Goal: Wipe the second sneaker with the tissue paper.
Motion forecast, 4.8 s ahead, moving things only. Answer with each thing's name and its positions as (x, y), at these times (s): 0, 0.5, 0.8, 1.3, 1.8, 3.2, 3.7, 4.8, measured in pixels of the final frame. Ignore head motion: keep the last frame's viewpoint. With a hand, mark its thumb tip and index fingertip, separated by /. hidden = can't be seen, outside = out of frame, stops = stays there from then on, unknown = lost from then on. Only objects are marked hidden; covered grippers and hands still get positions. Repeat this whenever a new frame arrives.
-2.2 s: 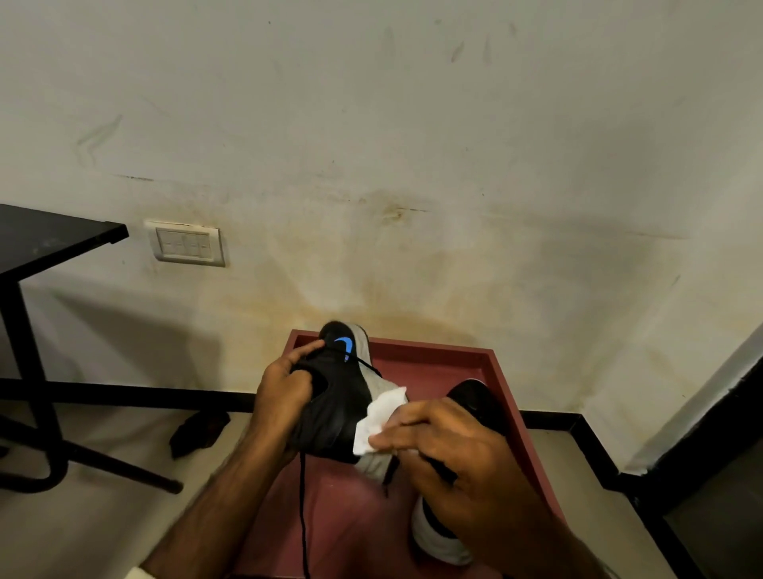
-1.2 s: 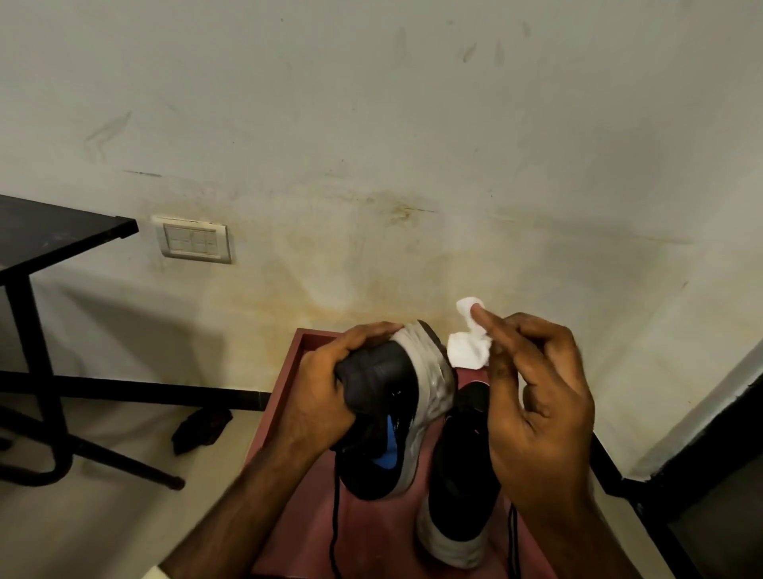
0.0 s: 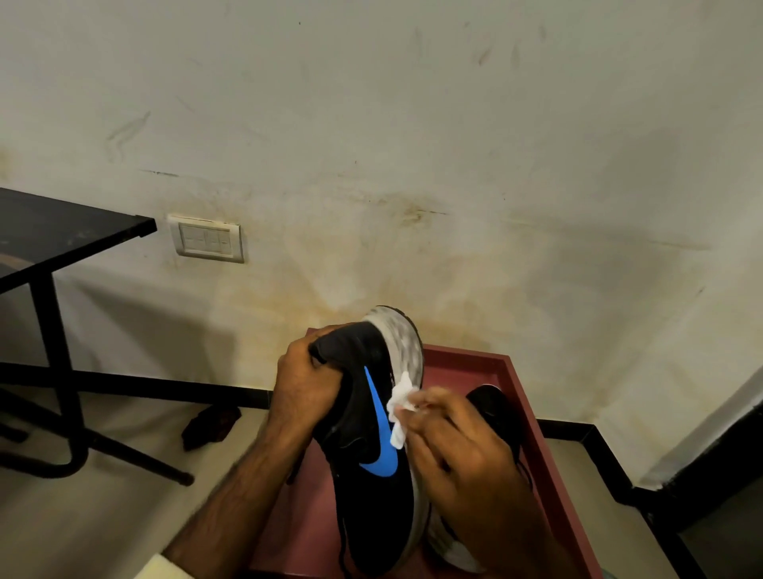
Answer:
black sneaker with blue swoosh: (372, 439) (375, 446) (384, 461) (384, 468) (360, 448) (324, 413) (338, 423) (329, 393)
white tissue paper: (402, 405) (407, 404) (417, 380) (441, 376) (412, 422) (400, 452) (386, 417) (397, 413)
left hand: (337, 343)/(355, 325) (340, 349)/(352, 359) (356, 366)/(369, 377) (363, 368)/(375, 378) (334, 360)/(343, 370) (271, 341)/(277, 346) (287, 340)/(294, 344) (263, 335)/(264, 331)
right hand: (417, 430)/(406, 406) (412, 437)/(398, 409) (423, 397)/(417, 365) (449, 383)/(440, 359) (424, 435)/(412, 422) (405, 464)/(395, 456) (395, 428)/(383, 415) (404, 431)/(396, 416)

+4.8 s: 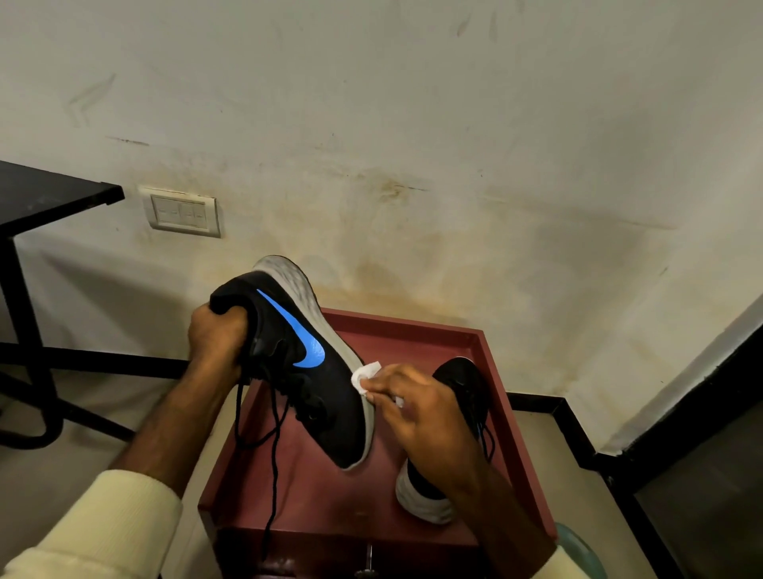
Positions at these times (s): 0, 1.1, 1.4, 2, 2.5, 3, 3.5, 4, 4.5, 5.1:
black sneaker with blue swoosh: (303, 362) (327, 368) (324, 365) (338, 397) (343, 407) (333, 399) (340, 408) (341, 413) (341, 411) (349, 412)
white tissue paper: (366, 377) (387, 384) (386, 392) (378, 408) (386, 396) (375, 418) (381, 383) (388, 355) (397, 343) (407, 333)
left hand: (236, 305)/(238, 302) (259, 322)/(262, 319) (252, 328)/(261, 323) (275, 337)/(286, 326) (290, 337)/(306, 322) (284, 320)/(300, 299) (317, 317)/(339, 292) (324, 319)/(349, 296) (325, 320)/(354, 295) (332, 318)/(359, 298)
right hand: (372, 394)/(364, 380) (395, 393)/(388, 384) (399, 403)/(390, 392) (385, 413)/(370, 405) (397, 398)/(386, 389) (381, 420)/(367, 410) (390, 392)/(378, 376) (404, 370)/(393, 347) (409, 360)/(403, 339) (408, 353)/(404, 329)

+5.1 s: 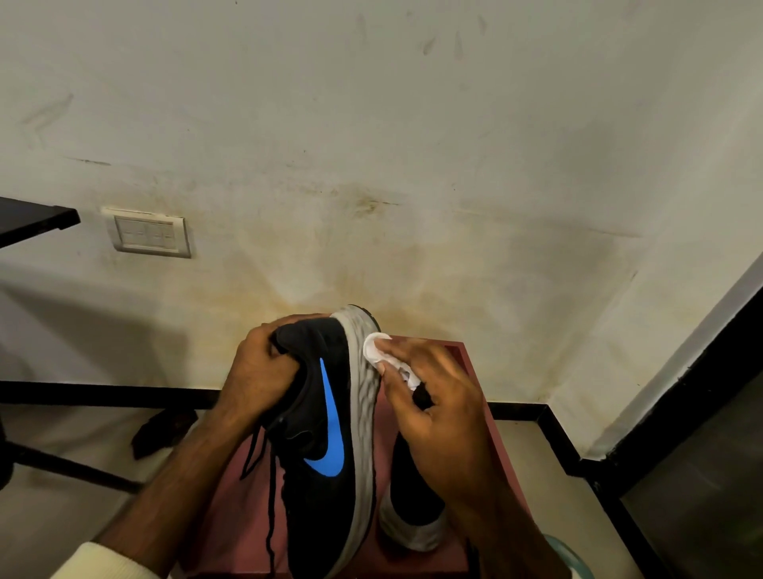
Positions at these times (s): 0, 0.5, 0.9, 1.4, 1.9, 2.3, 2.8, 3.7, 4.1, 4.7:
black sneaker with blue swoosh: (324, 439) (327, 445) (325, 421) (337, 418) (344, 418) (336, 424) (332, 415) (324, 428) (334, 418) (353, 420)
white tissue paper: (381, 353) (358, 363) (330, 364) (353, 352) (374, 343) (339, 375) (363, 366) (313, 417) (344, 393) (373, 386)
left hand: (304, 341)/(332, 318) (312, 352)/(339, 329) (319, 350)/(334, 318) (333, 353)/(340, 316) (333, 366)/(348, 317) (344, 366)/(350, 321) (327, 356)/(333, 321) (285, 344)/(297, 334) (277, 346)/(286, 339) (279, 358)/(288, 326)
right hand: (383, 375)/(378, 350) (360, 389)/(358, 358) (347, 384)/(341, 359) (361, 376)/(349, 355) (386, 361)/(374, 344) (365, 383)/(352, 366) (367, 396)/(358, 382) (335, 423)/(320, 417) (360, 408)/(346, 402) (378, 395)/(367, 394)

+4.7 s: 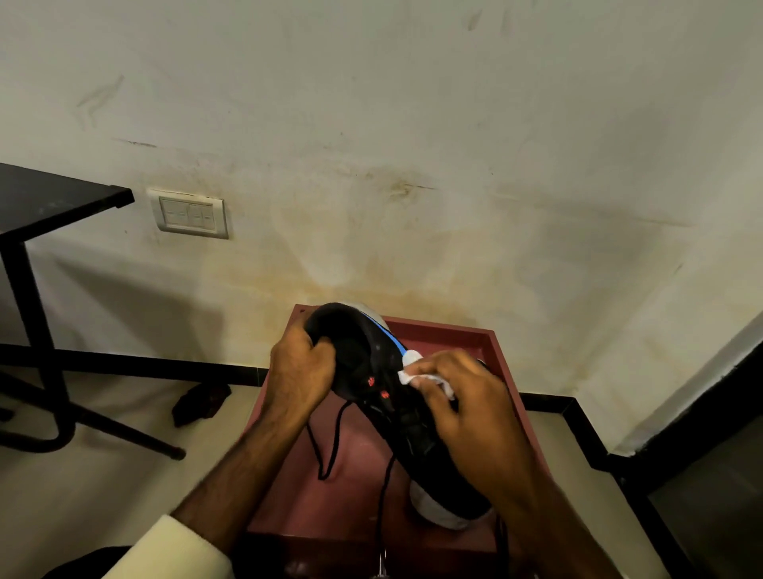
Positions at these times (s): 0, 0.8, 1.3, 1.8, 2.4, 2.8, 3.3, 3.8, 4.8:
black sneaker with blue swoosh: (390, 400) (344, 367) (354, 399) (358, 408) (337, 378) (357, 417) (375, 407) stops
white tissue paper: (414, 368) (395, 423) (433, 406) (445, 392) (403, 384) (362, 379) (406, 358) (410, 358) (376, 370)
left hand: (320, 337)/(328, 307) (271, 338)/(272, 337) (283, 350)/(259, 346) (325, 406)/(312, 374) (322, 317)/(299, 362) (365, 335)/(331, 388) (356, 328)/(343, 387) (351, 331)/(356, 392) (359, 330)/(353, 383)
right hand: (419, 377)/(408, 375) (405, 430)/(396, 440) (431, 405)/(424, 404) (446, 393)/(439, 391) (405, 396)/(396, 384) (374, 394)/(363, 378) (414, 373)/(405, 361) (416, 369)/(406, 357) (386, 379)/(376, 372)

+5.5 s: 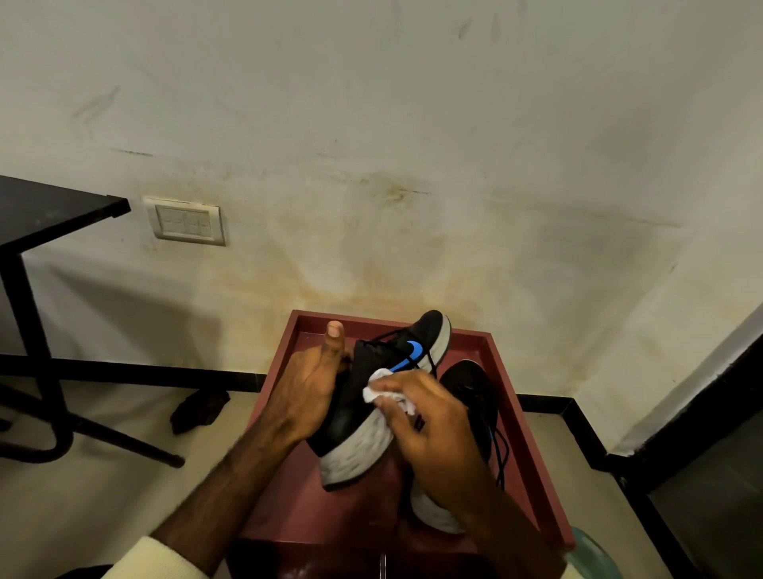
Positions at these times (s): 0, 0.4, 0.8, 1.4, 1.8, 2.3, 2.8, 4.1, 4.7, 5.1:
black sneaker with blue swoosh: (367, 398) (363, 391) (362, 388) (348, 395) (338, 403) (343, 400) (346, 408) (340, 444) stops
black sneaker with blue swoosh: (455, 444) (455, 444) (455, 444) (455, 444) (455, 444) (455, 444) (455, 444) (455, 444) (456, 453) (459, 409)
white tissue paper: (381, 387) (379, 403) (372, 431) (352, 446) (368, 413) (372, 406) (366, 390) (484, 379) (490, 371) (490, 361)
left hand: (338, 324)/(355, 368) (334, 321)/(341, 359) (335, 321)/(338, 359) (331, 319)/(326, 375) (328, 312)/(350, 357) (349, 355)/(349, 380) (357, 372)/(357, 389) (353, 445)/(334, 427) (469, 444)/(484, 387) (439, 361)/(457, 343)
right hand: (376, 404)/(366, 397) (374, 421)/(360, 419) (368, 437)/(356, 438) (367, 429)/(356, 431) (373, 415)/(363, 393) (385, 407)/(371, 387) (365, 403)/(366, 397) (486, 374)/(485, 361) (503, 370)/(499, 358) (503, 366)/(504, 344)

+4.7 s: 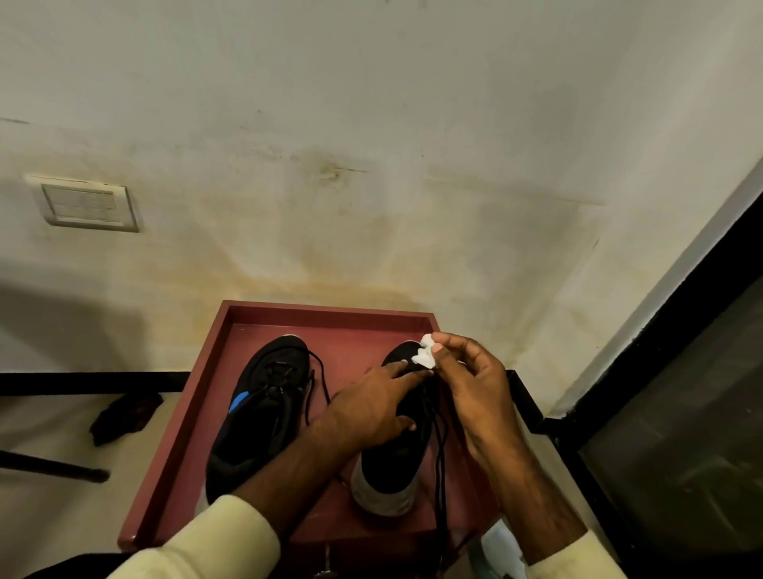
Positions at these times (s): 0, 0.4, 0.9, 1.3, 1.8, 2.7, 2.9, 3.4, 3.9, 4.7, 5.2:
black sneaker with blue swoosh: (395, 436) (397, 393) (348, 364) (337, 361) (355, 388) (347, 399) (343, 397) (350, 398) (347, 394) (342, 394) (338, 384)
white tissue paper: (426, 351) (424, 341) (375, 346) (360, 350) (387, 342) (386, 341) (376, 348) (418, 324) (421, 317) (399, 340) (418, 330)
left hand: (409, 425)/(423, 367) (376, 344)/(395, 324) (308, 320)/(331, 296) (294, 318)/(318, 293) (313, 337)/(364, 307) (333, 327)/(349, 315) (332, 328)/(347, 317) (346, 362)/(362, 335) (333, 342)/(344, 314) (334, 346)/(349, 326) (315, 324)/(323, 319)
right hand: (437, 348)/(434, 337) (436, 345)/(437, 323) (381, 357)/(370, 333) (368, 362)/(355, 340) (394, 349)/(383, 330) (394, 354)/(381, 334) (401, 347)/(389, 328) (428, 328)/(419, 310) (423, 329)/(416, 313) (401, 347)/(396, 336) (424, 339)/(420, 325)

